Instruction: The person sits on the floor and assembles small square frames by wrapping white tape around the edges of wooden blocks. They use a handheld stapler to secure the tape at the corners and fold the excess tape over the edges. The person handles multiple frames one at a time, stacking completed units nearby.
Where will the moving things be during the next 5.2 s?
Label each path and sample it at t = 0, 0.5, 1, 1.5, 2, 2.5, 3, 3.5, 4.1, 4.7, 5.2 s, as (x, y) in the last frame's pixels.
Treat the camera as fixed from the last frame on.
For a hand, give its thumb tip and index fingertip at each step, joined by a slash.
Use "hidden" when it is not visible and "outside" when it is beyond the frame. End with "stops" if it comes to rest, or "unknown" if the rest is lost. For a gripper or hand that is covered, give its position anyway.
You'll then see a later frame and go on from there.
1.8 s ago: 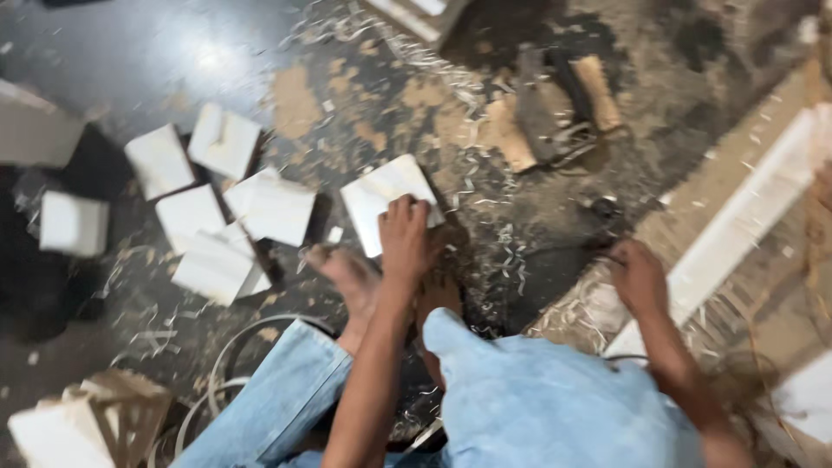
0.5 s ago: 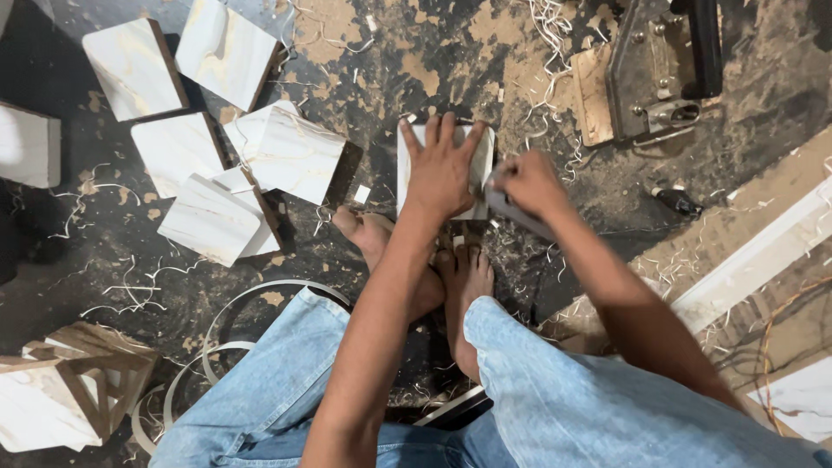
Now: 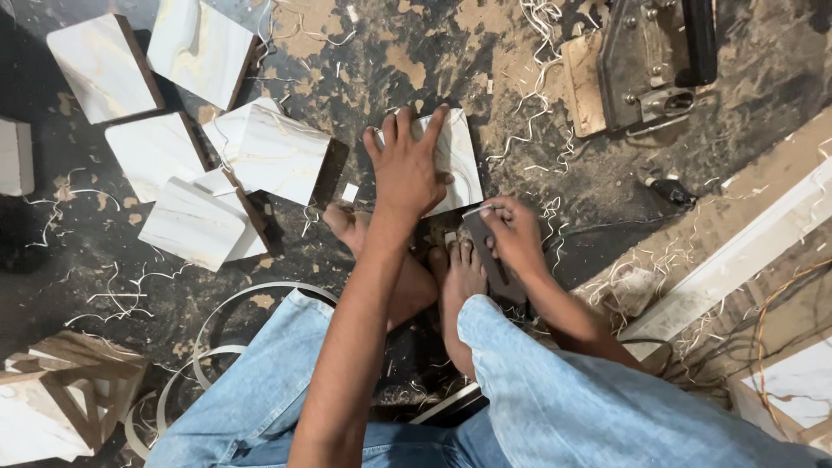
white marble-pattern square block: (432, 162) (450, 118) (441, 125) (449, 117) (451, 131) (447, 94) outside stops
white marble-pattern square block: (39, 419) (39, 419) (39, 419) (39, 419) (39, 419) (39, 419) (39, 419) outside (451, 137) (440, 124) (467, 118)
flat slotted metal blade: (493, 255) (510, 225) (523, 187) (579, 93) (506, 63) (507, 188) (524, 226) (535, 235) stops
long white edge-banding tape strip: (237, 296) (237, 296) (237, 296) (237, 296) (237, 296) (237, 296) (237, 296) (237, 296) (237, 296) (100, 203) (289, 226)
left hand: (450, 171)/(444, 92) (454, 150)/(474, 73) (462, 167)/(491, 112) (427, 120)/(384, 58) (431, 131)/(406, 73) (445, 132)/(404, 95) (302, 154)/(297, 144) (74, 358)/outside (330, 258)/(278, 210) (122, 218)/(125, 212) (438, 166)/(435, 130)
right hand: (488, 200)/(488, 194) (496, 170)/(496, 164) (502, 134)/(502, 131) (500, 102)/(486, 96) (413, 66)/(402, 58) (497, 151)/(504, 134) (514, 179)/(514, 178) (483, 182)/(485, 169) (466, 172)/(452, 116) (480, 134)/(464, 116) (508, 140)/(509, 95)

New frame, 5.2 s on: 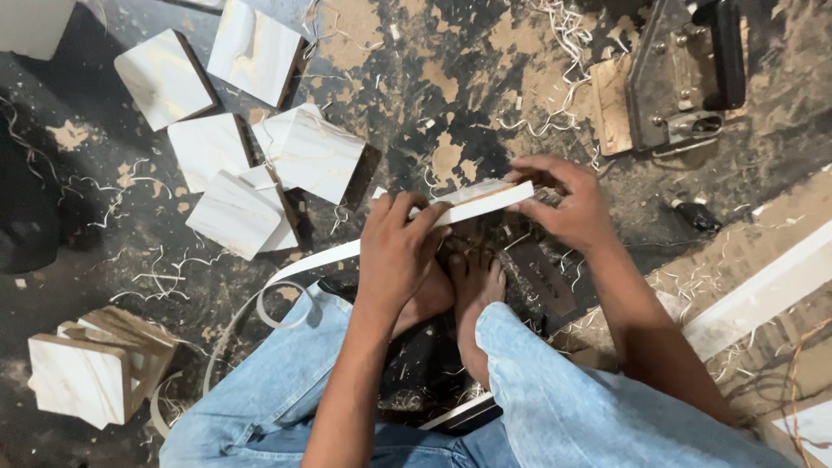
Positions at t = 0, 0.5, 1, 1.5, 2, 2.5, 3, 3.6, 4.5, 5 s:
white marble-pattern square block: (474, 199) (468, 205) (468, 203) (469, 205) (462, 212) (448, 217) (417, 233) (392, 250) (419, 232) (458, 216)
metal clothes iron with black handle: (682, 78) (682, 78) (682, 78) (682, 78) (679, 84) (541, 215) (492, 222) (423, 246) (462, 234) (630, 166)
long white edge-banding tape strip: (318, 259) (335, 261) (344, 262) (342, 263) (342, 263) (343, 268) (337, 266) (327, 259) (327, 280) (327, 270)
left hand: (449, 232)/(448, 203) (480, 234)/(482, 205) (486, 232)/(494, 206) (488, 226)/(492, 213) (484, 230)/(489, 217) (477, 243)/(483, 223) (425, 277)/(429, 234) (403, 260)/(396, 256) (424, 256)/(410, 233) (428, 250)/(419, 230)
right hand: (513, 207)/(516, 169) (514, 214)/(510, 195) (518, 210)/(516, 199) (520, 210)/(515, 207) (708, 39)/(705, 9) (541, 199)/(531, 178) (475, 208)/(470, 183) (404, 237)/(401, 208) (456, 213)/(454, 188) (646, 113)/(651, 88)

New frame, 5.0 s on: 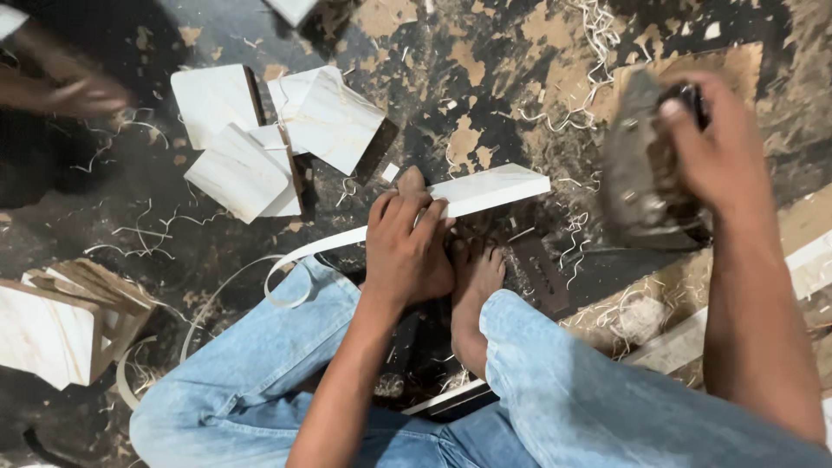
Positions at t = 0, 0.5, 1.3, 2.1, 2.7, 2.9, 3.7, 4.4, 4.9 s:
metal clothes iron with black handle: (654, 159) (720, 92) stops
long white edge-banding tape strip: (325, 243) (339, 243) (336, 242) (332, 243) (328, 245) (328, 241) (343, 236) (316, 243) (355, 238)
left hand: (448, 222)/(442, 200) (448, 221)/(445, 200) (448, 226)/(444, 199) (445, 218)/(442, 198) (451, 221)/(441, 201) (449, 216)/(439, 197) (479, 160)/(470, 177) (429, 226)/(421, 177) (486, 206)/(488, 181)
right hand: (675, 109)/(682, 85) (594, 180)/(585, 156) (540, 195)/(544, 172) (548, 186)/(555, 173) (474, 196)/(468, 160) (497, 194)/(506, 155) (503, 180)/(502, 142) (453, 214)/(439, 195) (524, 189)/(520, 177)

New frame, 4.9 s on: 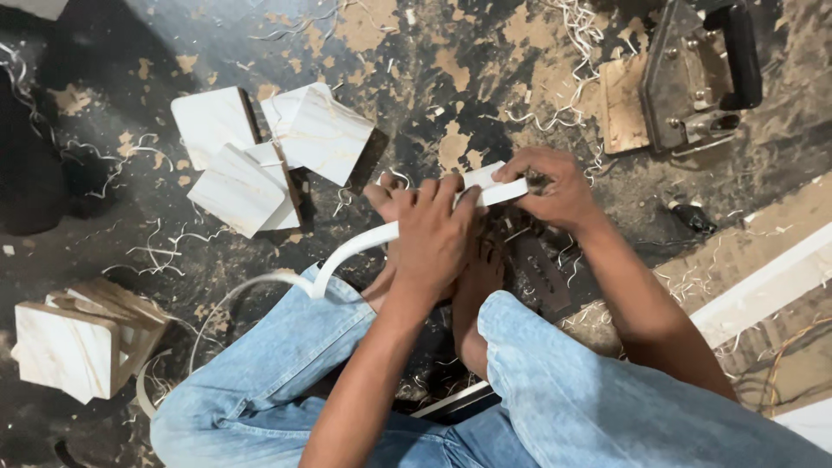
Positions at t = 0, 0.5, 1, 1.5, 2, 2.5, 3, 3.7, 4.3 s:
white marble-pattern square block: (478, 189) (499, 177) (489, 177) (492, 184) (490, 187) (474, 187) (453, 191) (418, 197) (366, 181)
metal clothes iron with black handle: (697, 81) (637, 125) (594, 156) (563, 180) (580, 183) (543, 196) (492, 203) (444, 217) (445, 214)
long white edge-banding tape strip: (351, 247) (329, 264) (336, 236) (345, 235) (335, 242) (303, 240) (277, 277) (226, 332) (205, 298)
left hand: (475, 210)/(476, 185) (488, 188)/(490, 158) (477, 204)/(481, 179) (488, 210)/(484, 187) (490, 209)/(485, 186) (454, 213)/(456, 186) (445, 206)/(440, 188) (432, 207)/(434, 188) (371, 203)/(366, 178)

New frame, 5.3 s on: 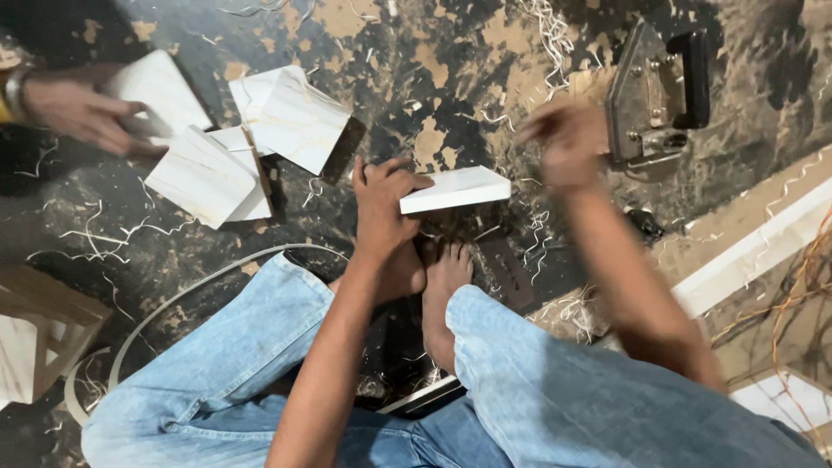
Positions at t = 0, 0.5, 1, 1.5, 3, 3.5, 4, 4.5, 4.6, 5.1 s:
white marble-pattern square block: (455, 190) (444, 189) (453, 179) (455, 181) (459, 178) (462, 177) (455, 177) (432, 182) (429, 184) (430, 127)
left hand: (419, 205)/(429, 184) (420, 217)/(425, 189) (432, 202)/(419, 177) (421, 206)/(413, 187) (454, 192)/(440, 153) (457, 191)/(436, 180) (464, 197)/(440, 174) (423, 192)/(418, 165) (414, 196)/(407, 170) (466, 169)/(465, 163)
right hand: (584, 94)/(550, 116) (461, 137)/(478, 166) (551, 150)/(518, 126) (485, 186)/(488, 169) (492, 182)/(487, 164) (497, 151)/(484, 161) (466, 119)/(483, 149) (439, 114)/(455, 137) (458, 105)/(463, 124) (492, 255)/(518, 223)

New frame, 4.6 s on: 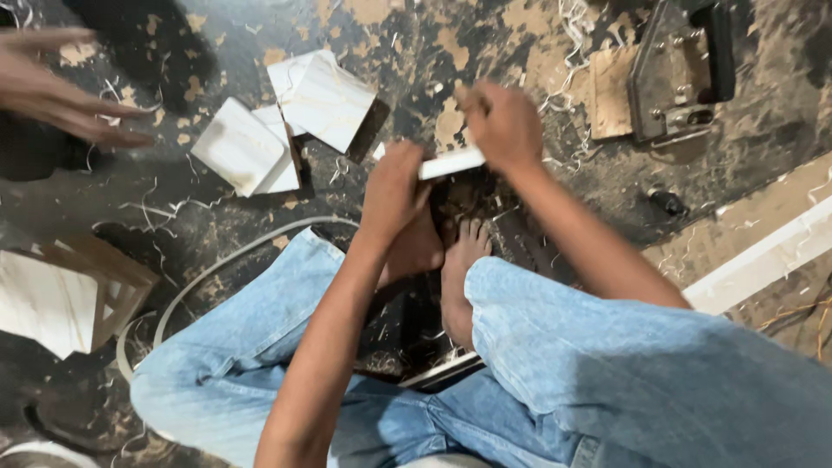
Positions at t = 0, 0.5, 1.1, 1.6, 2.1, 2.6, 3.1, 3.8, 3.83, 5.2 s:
white marble-pattern square block: (450, 161) (451, 106) (455, 128) (453, 134) (462, 146) (464, 158) (471, 157) (472, 159) (472, 160) hidden
flat slotted metal blade: (520, 244) (520, 244) (516, 221) (503, 207) (531, 179) (538, 172) (586, 80) (502, 95) (500, 99) (505, 213)
left hand: (436, 174)/(429, 147) (486, 147)/(485, 140) (465, 145)/(446, 79) (478, 159)/(470, 77) (474, 168)/(499, 98) (472, 176)/(513, 124) (467, 169)/(461, 94) (445, 134)/(430, 83) (446, 135)/(424, 84) (166, 238)/(81, 239)
right hand: (479, 83)/(483, 103) (513, 239)/(540, 207) (523, 192)/(516, 186) (503, 180)/(504, 173) (510, 153)/(509, 148) (520, 148)/(521, 144) (506, 118)/(501, 113) (467, 86)/(468, 83) (488, 83)/(488, 82) (508, 204)/(517, 187)

